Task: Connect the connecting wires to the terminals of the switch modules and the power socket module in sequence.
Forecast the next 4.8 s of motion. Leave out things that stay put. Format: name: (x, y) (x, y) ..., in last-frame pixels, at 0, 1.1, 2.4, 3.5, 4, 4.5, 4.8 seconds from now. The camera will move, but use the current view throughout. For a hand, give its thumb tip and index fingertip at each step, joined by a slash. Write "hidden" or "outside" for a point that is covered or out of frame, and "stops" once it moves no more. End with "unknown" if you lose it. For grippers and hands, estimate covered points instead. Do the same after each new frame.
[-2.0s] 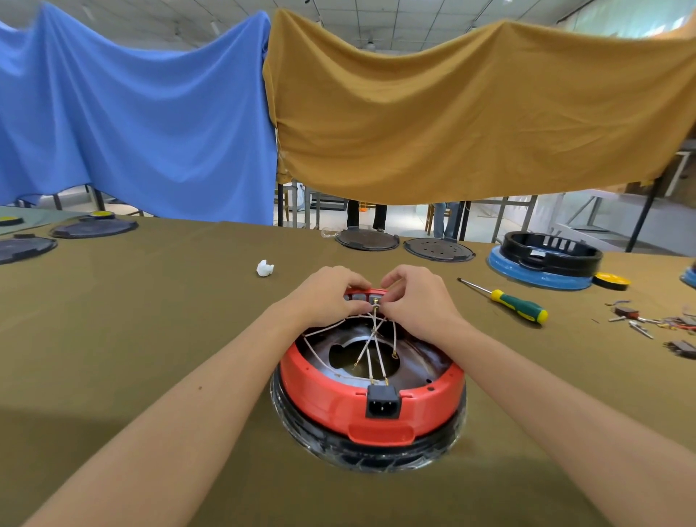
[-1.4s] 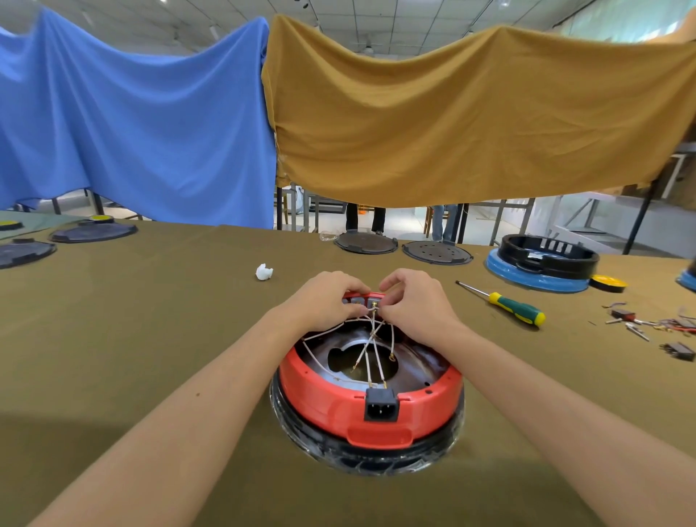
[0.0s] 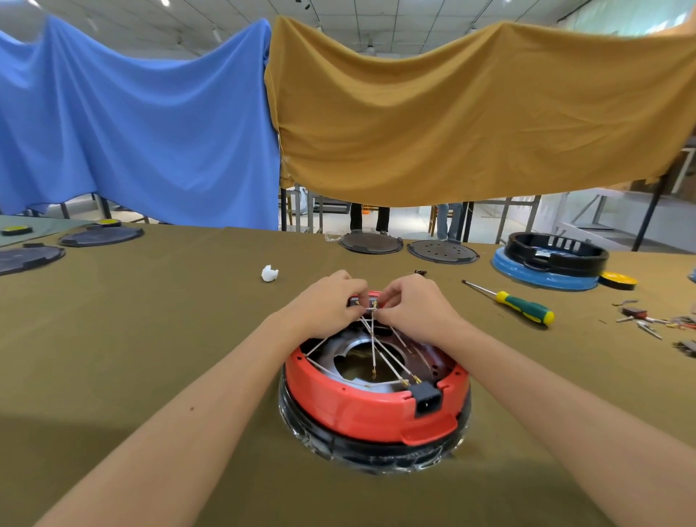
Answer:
left hand: (366, 306)/(367, 307) (367, 309)/(368, 309) (373, 304)/(364, 304) (372, 301)/(373, 289) (363, 302)/(362, 303) (362, 305)/(355, 311) (362, 308)/(363, 288)
right hand: (376, 312)/(377, 305) (378, 316)/(376, 310) (373, 303)/(382, 303) (376, 301)/(375, 309) (366, 303)/(379, 309) stops

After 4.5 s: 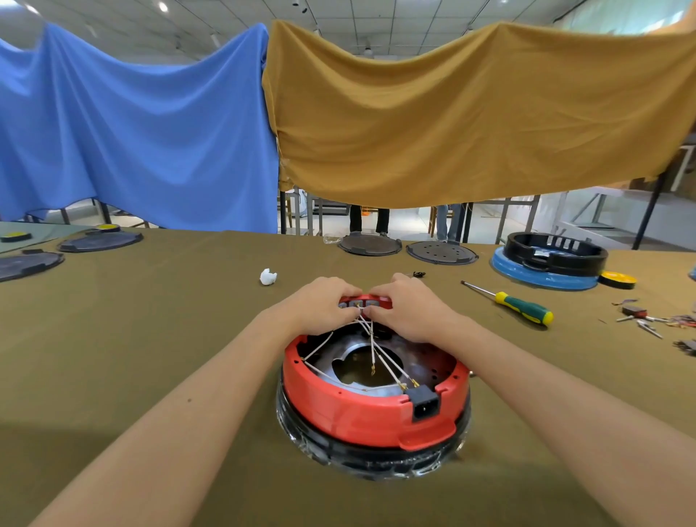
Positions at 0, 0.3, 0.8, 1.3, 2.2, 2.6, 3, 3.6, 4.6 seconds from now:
round red and black appliance housing: (374, 390) (374, 392) (376, 396) (376, 396) (374, 395) (374, 393) (374, 390) (381, 404) (380, 401)
white connecting wire with brass terminals: (372, 344) (373, 346) (375, 349) (376, 352) (374, 353) (373, 351) (373, 349) (376, 361) hidden
left hand: (359, 307)/(353, 313) (360, 311)/(361, 291) (349, 316)/(355, 316) (346, 318)/(358, 311) (345, 313)/(347, 315) (342, 315)/(342, 318) (345, 317)/(343, 315) (311, 323)/(329, 321) (307, 327)/(335, 324)
right hand: (362, 302)/(376, 312) (363, 307)/(369, 306) (354, 309)/(356, 309) (352, 309)/(353, 313) (356, 308)/(364, 311) (360, 307)/(356, 309) (360, 298)/(354, 295) (355, 323)/(355, 326) (359, 374)/(369, 370)

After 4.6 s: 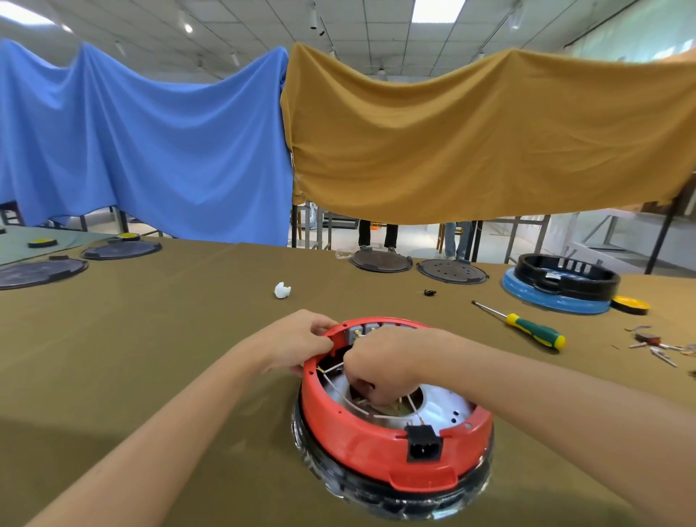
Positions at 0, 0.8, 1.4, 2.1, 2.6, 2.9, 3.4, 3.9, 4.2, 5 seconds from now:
round red and black appliance housing: (394, 419) (396, 414) (394, 389) stops
white connecting wire with brass terminals: hidden (395, 386) (388, 314) (393, 301) (382, 305) (381, 298) (381, 302) (380, 304) (378, 303) (386, 302)
left hand: (323, 343)/(350, 341) (321, 344)/(343, 336) (333, 339)/(335, 328) (379, 301)/(380, 298) (365, 298)/(367, 304) (357, 297)/(364, 307) (357, 306)/(365, 313) stops
right hand: (373, 391)/(383, 387) (367, 353)/(365, 367) (396, 313)/(395, 313) (404, 297)/(399, 307) (368, 302)/(369, 305) (368, 300)/(366, 300) (370, 309)/(368, 308) (368, 313)/(365, 312) (367, 311)/(364, 311) (369, 308)/(366, 306)

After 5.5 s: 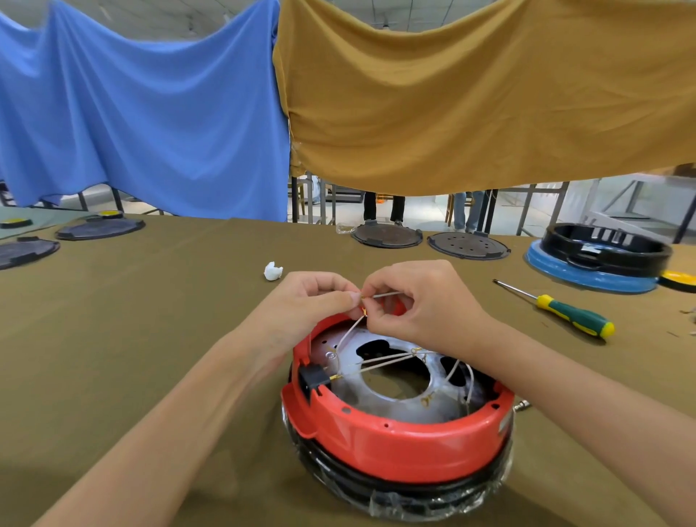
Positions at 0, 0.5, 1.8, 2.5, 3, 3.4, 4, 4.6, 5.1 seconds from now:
white connecting wire with brass terminals: (387, 294) (392, 290) (356, 335) (356, 345) (343, 346) (332, 347) (375, 352) (325, 347) (335, 348)
left hand: (355, 300)/(363, 307) (355, 292)/(361, 300) (332, 312)/(344, 303) (331, 318)/(358, 302) (333, 313)/(358, 298) (333, 315)/(359, 300) (334, 313)/(358, 300) (332, 317)/(355, 309) (340, 307)/(346, 322)
right hand: (372, 304)/(369, 305) (370, 297)/(366, 297) (341, 334)/(339, 339) (334, 333)/(330, 339) (333, 333)/(332, 341) (329, 334)/(330, 346) (335, 321)/(335, 331) (325, 326)/(337, 342) (333, 330)/(342, 340)

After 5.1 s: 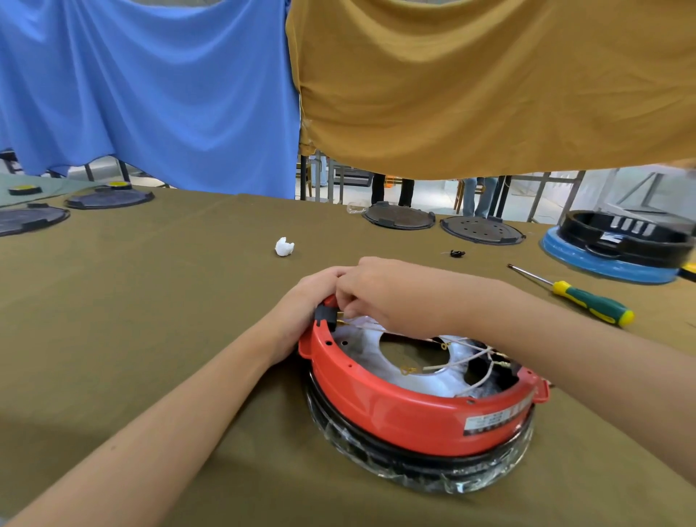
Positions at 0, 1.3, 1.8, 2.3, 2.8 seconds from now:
round red and black appliance housing: (420, 379) (398, 351) (407, 335) (410, 312) (413, 314)
white connecting wire with brass terminals: (357, 319) (485, 311) stops
left hand: (356, 282)/(364, 296) (322, 282)/(346, 268) (330, 309)/(334, 299) (339, 289)/(340, 275) (357, 305)/(331, 265)
right hand: (349, 305)/(358, 315) (502, 307)/(504, 319) (486, 301)/(478, 282) (471, 314)/(490, 274) (474, 315)/(495, 278)

